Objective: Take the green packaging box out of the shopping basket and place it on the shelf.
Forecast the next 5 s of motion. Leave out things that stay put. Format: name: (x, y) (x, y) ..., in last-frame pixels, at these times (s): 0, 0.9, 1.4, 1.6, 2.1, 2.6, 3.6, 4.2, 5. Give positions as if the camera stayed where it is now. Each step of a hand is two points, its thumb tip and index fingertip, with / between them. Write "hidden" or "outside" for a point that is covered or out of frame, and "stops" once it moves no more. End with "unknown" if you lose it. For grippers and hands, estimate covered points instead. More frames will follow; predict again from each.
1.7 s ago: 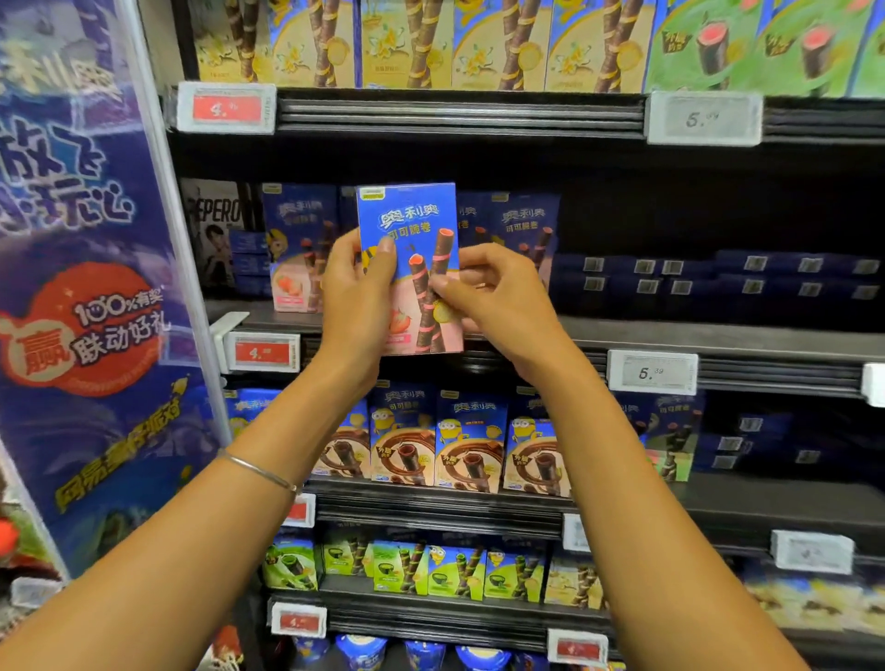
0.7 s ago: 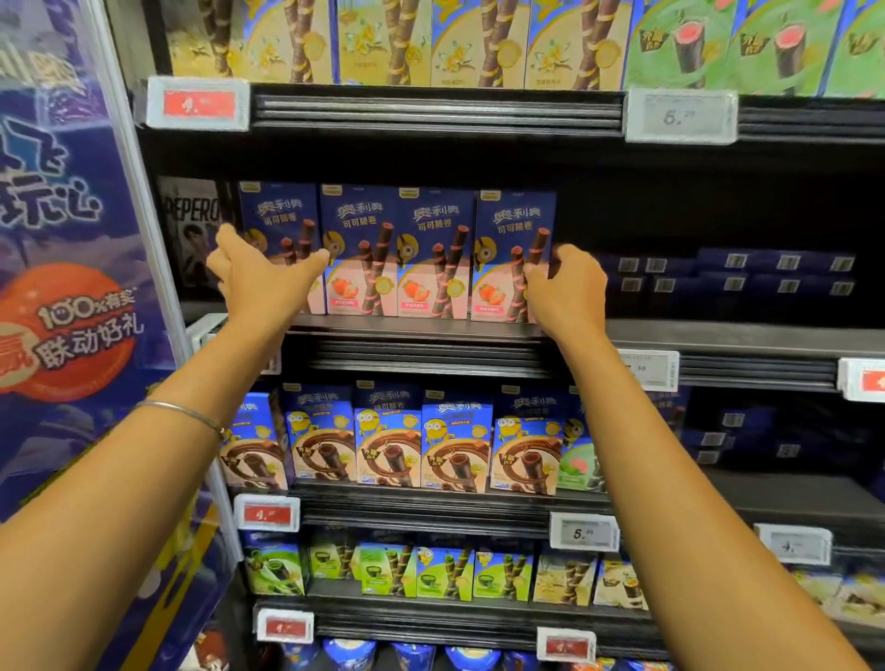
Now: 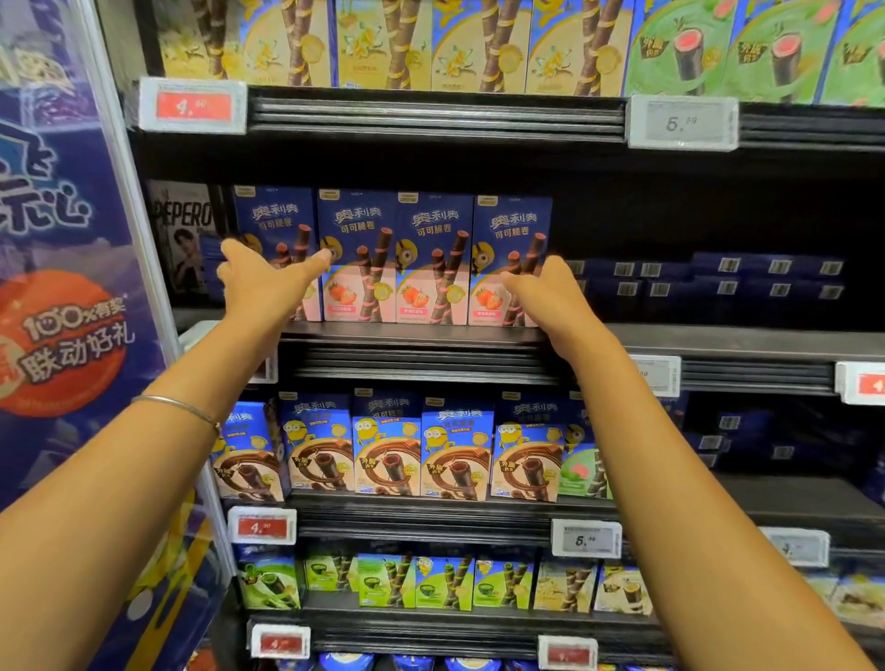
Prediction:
left hand: (325, 247)/(242, 241) (299, 260)/(252, 256) (269, 234)/(227, 240) (281, 234)/(251, 227) outside outside outside outside outside
right hand: (506, 275)/(516, 268) (509, 287)/(517, 275) (534, 264)/(535, 260) (584, 263)/(574, 252) outside outside outside outside outside

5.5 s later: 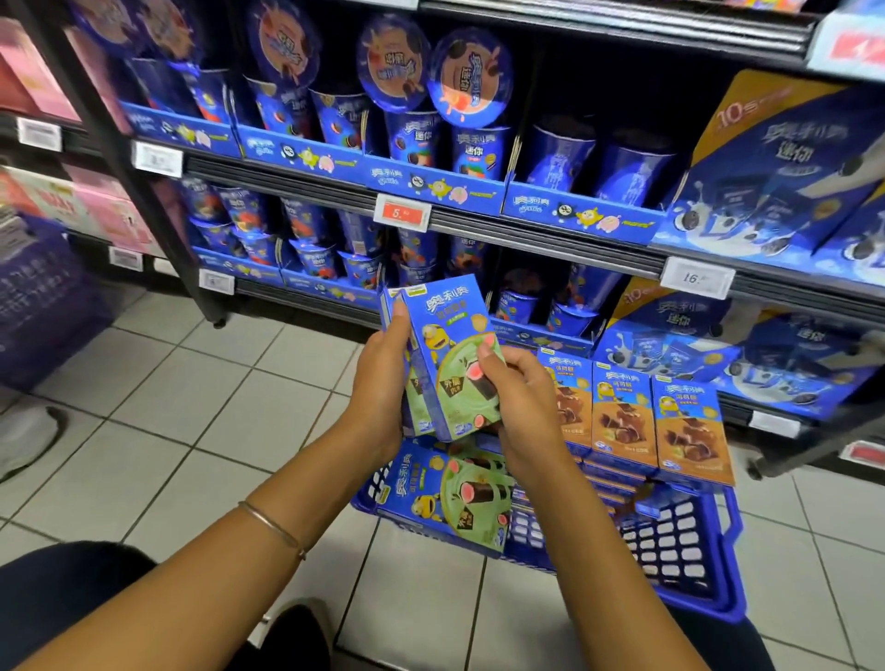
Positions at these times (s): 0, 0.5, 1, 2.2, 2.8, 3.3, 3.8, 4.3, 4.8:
green and blue wafer box: (454, 356) (419, 332) (434, 335) hidden hidden hidden hidden hidden hidden
green and blue wafer box: (445, 494) (445, 494) (450, 490) (455, 353) (427, 337) (427, 335) (440, 337) (430, 329) (431, 340)
green and blue wafer box: hidden hidden hidden (463, 464) (440, 443) (436, 446) (438, 445) (492, 399) (515, 317)
left hand: (400, 305)/(441, 329) (405, 308)/(406, 320) (411, 300)/(425, 319) (402, 294)/(450, 322) (420, 316)/(422, 326) (419, 310)/(424, 323) (433, 312)/(421, 326) (408, 292)/(442, 311) (421, 294)/(460, 318)
right hand: (480, 349)/(476, 361) (490, 380)/(473, 401) (447, 475)/(461, 469) (480, 338)/(461, 332) (468, 433)/(467, 421) (460, 452)/(463, 430) (455, 451)/(460, 432) (511, 383)/(513, 382) (561, 297)/(538, 305)

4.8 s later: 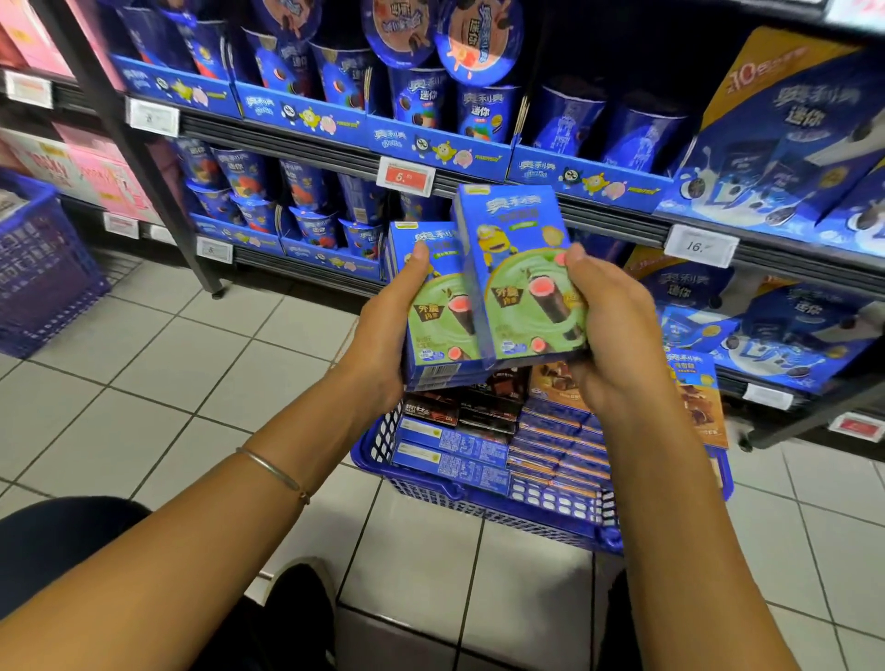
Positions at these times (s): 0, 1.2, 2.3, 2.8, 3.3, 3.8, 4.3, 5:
green and blue wafer box: (437, 297) (351, 133) hidden hidden hidden hidden hidden hidden
green and blue wafer box: (521, 274) (424, 158) hidden hidden hidden hidden hidden hidden
left hand: (427, 250)/(466, 277) (353, 63)/(430, 153) unknown
right hand: (568, 253)/(544, 264) (456, 100)/(435, 138) unknown

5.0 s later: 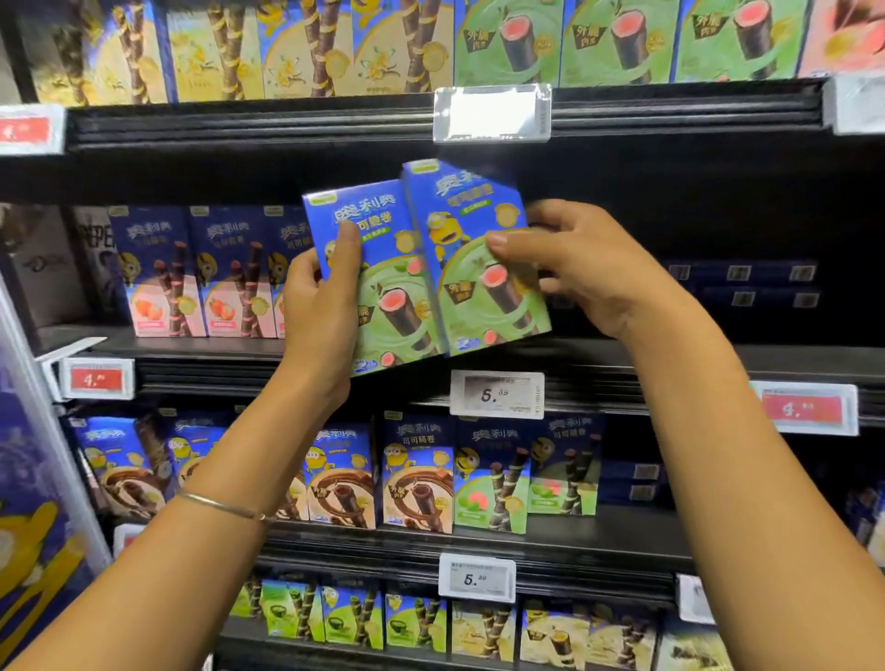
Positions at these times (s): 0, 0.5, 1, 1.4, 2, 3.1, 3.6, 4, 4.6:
green and blue wafer box: hidden hidden hidden hidden hidden hidden (379, 225) (427, 274) (449, 266)
green and blue wafer box: (376, 277) (374, 276) (402, 278) (410, 277) (408, 278) (423, 278) (456, 275) (558, 242) (613, 268)
green and blue wafer box: (477, 257) (563, 270) (552, 268) (542, 266) (538, 267) (553, 249) stops
left hand: (346, 226)/(355, 253) (333, 224)/(344, 255) (363, 227)/(368, 254) (373, 226)/(377, 253) (374, 226)/(379, 253) (384, 226)/(391, 253) (397, 209)/(411, 238) (398, 243)/(387, 242) (420, 239)/(411, 240)
right hand: (489, 245)/(492, 231) (570, 275)/(577, 268) (553, 254)/(573, 248) (541, 262)/(560, 253) (546, 264)/(555, 256) (560, 228)/(574, 234) (456, 257)/(475, 235) (569, 246)/(576, 233) (617, 256)/(635, 245)

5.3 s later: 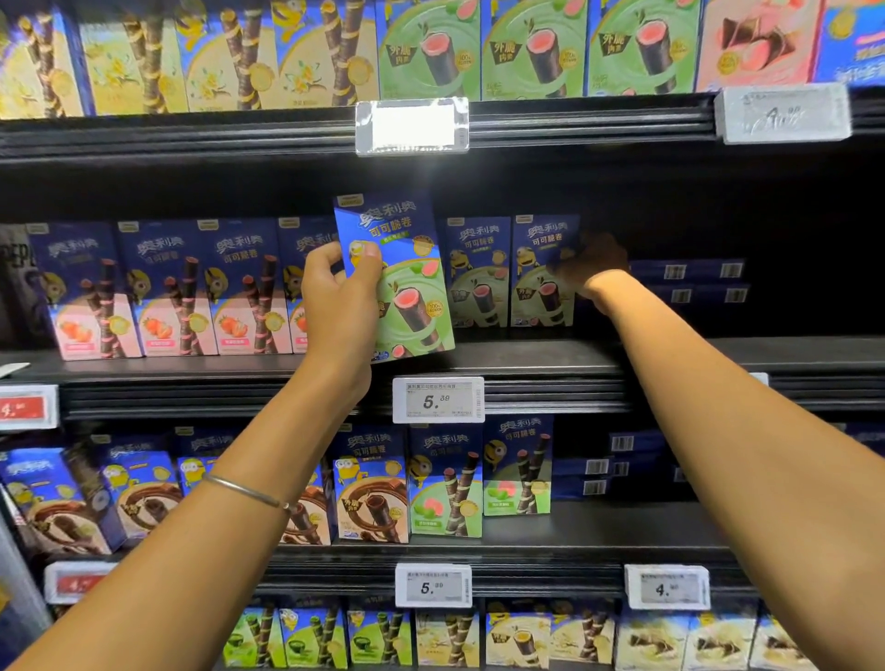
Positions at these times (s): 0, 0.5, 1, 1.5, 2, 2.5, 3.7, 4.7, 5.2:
green and blue wafer box: (396, 274) (422, 274) (466, 276) (427, 278) (412, 276) (410, 274) (370, 314) hidden hidden
left hand: (367, 246)/(359, 249) (392, 247)/(387, 247) (365, 235)/(339, 201) (358, 263)/(324, 223) (358, 265)/(325, 230) (359, 269)/(325, 238) (357, 431)/(363, 402) outside outside
right hand: (551, 262)/(561, 250) (470, 241)/(473, 243) (489, 273)/(496, 267) (448, 260)/(469, 257) (433, 256)/(453, 254) (433, 257)/(448, 257) (533, 396)/(522, 393) outside outside

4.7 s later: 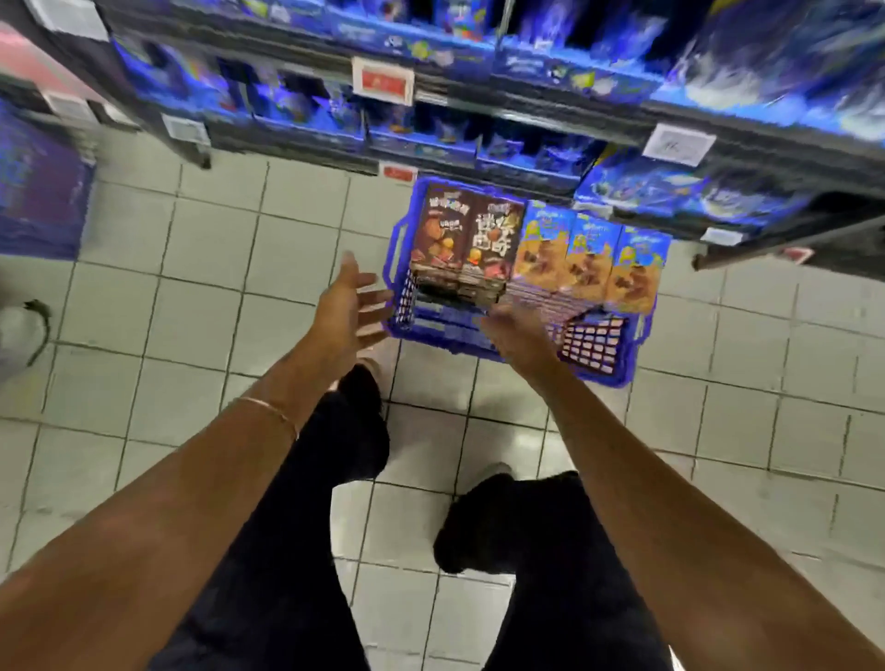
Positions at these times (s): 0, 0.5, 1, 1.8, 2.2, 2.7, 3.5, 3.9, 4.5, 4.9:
green and blue wafer box: (449, 315) (444, 313) (470, 267) (428, 245) (428, 232) (404, 237) (398, 238) (375, 236) hidden hidden
green and blue wafer box: (449, 332) (449, 332) (449, 332) (449, 332) (441, 329) (475, 283) (441, 256) (430, 251) (407, 253) (410, 249)
green and blue wafer box: hidden hidden hidden (446, 356) (446, 356) (446, 356) (446, 356) (446, 356) (438, 311) (447, 318)
left hand: (351, 251)/(384, 282) (381, 214)/(410, 239) (397, 222)/(442, 250) (429, 242)/(441, 239) (422, 242)/(429, 229) (390, 230)/(411, 228) (401, 235)/(441, 230) (419, 236)/(416, 229) (365, 245)/(401, 231) (366, 239)/(406, 225)
right hand: (479, 320)/(484, 327) (433, 322)/(433, 303) (489, 250)/(482, 257) (485, 258)/(471, 258) (440, 349)/(444, 321) (489, 277)/(479, 263) (438, 282)/(450, 245) (482, 271)/(475, 258) (451, 319)/(464, 302) (460, 295)/(473, 298)

